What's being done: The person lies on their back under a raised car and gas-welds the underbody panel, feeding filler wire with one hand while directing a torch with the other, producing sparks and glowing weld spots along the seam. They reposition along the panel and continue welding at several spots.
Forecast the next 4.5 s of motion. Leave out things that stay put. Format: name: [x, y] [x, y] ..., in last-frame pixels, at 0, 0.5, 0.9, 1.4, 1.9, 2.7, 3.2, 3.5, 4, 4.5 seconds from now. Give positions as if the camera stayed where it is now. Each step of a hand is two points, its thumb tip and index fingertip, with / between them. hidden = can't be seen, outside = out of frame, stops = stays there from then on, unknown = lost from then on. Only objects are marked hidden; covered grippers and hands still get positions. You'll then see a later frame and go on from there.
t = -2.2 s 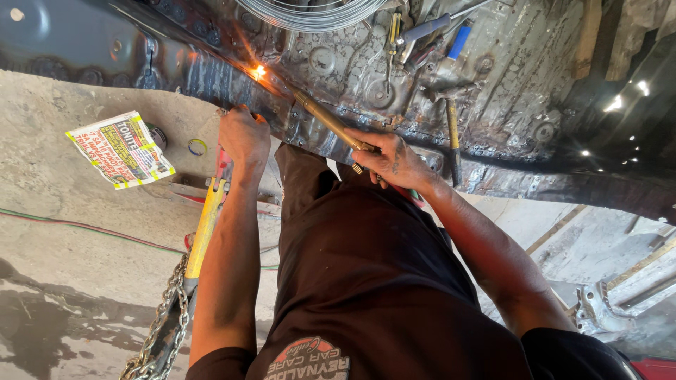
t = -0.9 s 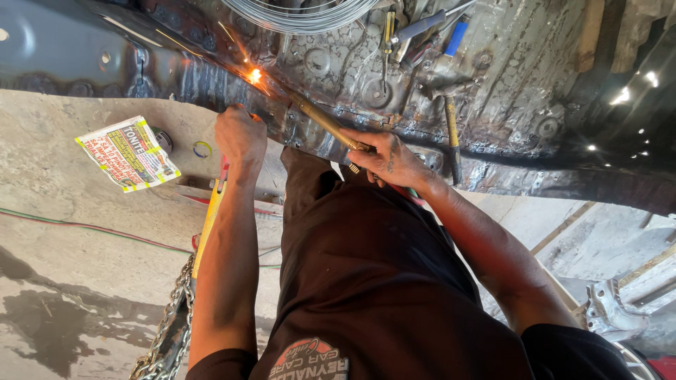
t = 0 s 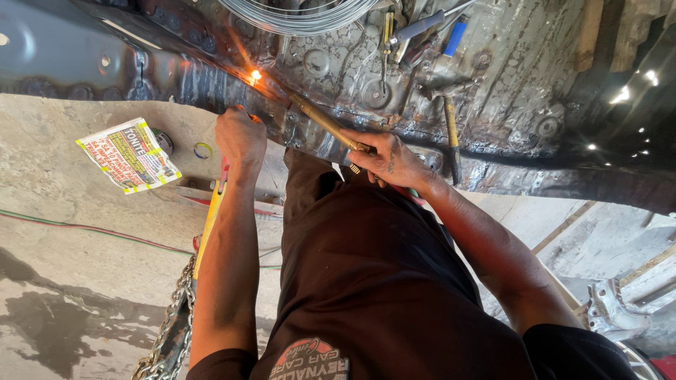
brass gas welding torch: [326, 123] [326, 124] [327, 125] [327, 125] [309, 184] [246, 214] [253, 222] [254, 224] [257, 221] [258, 220]
thin filler wire: hidden [260, 107] [259, 112] [258, 118] [245, 192] [243, 193] [252, 197] [255, 204] [255, 200] [258, 197]
yellow-handled hammer: [452, 129] [452, 129] [452, 129] [452, 129] [452, 129] [456, 111] [290, 88] [294, 79] [297, 84] [287, 80]
left hand: [250, 117]/[248, 118] [249, 116]/[247, 117] [250, 115]/[246, 118] [256, 137]/[256, 138] [233, 219]/[226, 207] [232, 214]/[256, 207] [246, 223]/[269, 215] [249, 227]/[271, 218] [250, 222]/[272, 216] [251, 222]/[274, 215]
right hand: [351, 156]/[343, 130] [351, 157]/[343, 130] [351, 159]/[343, 131] [355, 162]/[348, 134] [372, 215]/[346, 190] [447, 115]/[452, 114] [310, 99]/[303, 73] [309, 88]/[299, 61] [312, 91]/[302, 61] [304, 89]/[287, 57]

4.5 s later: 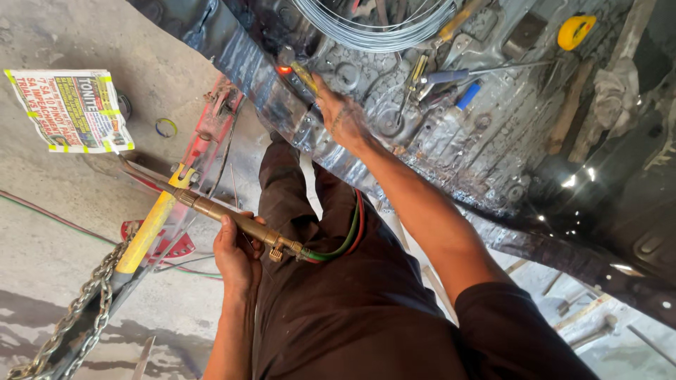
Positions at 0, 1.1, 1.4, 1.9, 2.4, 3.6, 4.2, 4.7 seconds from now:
brass gas welding torch: [229, 217] [237, 203] [237, 192] [244, 186] [347, 248] [308, 192] stops
thin filler wire: [236, 193] [242, 188] [243, 209] [254, 183] [246, 160] [233, 104] [239, 113] [249, 119]
yellow-handled hammer: [311, 83] [470, 146] [483, 144] [483, 144] [483, 144] hidden hidden hidden
left hand: [222, 218]/[248, 216] [217, 196]/[252, 199] [221, 183]/[252, 191] [241, 182]/[264, 197] [236, 186]/[245, 174] [221, 121]/[225, 111] [220, 131]/[227, 130] [229, 134]/[232, 134]
right hand: [315, 97]/[309, 62] [471, 152]/[472, 132] [431, 156]/[438, 139] [262, 260]/[272, 201] [353, 319]/[366, 266] [297, 244]/[312, 223] [293, 234]/[308, 212] [293, 238]/[311, 215]

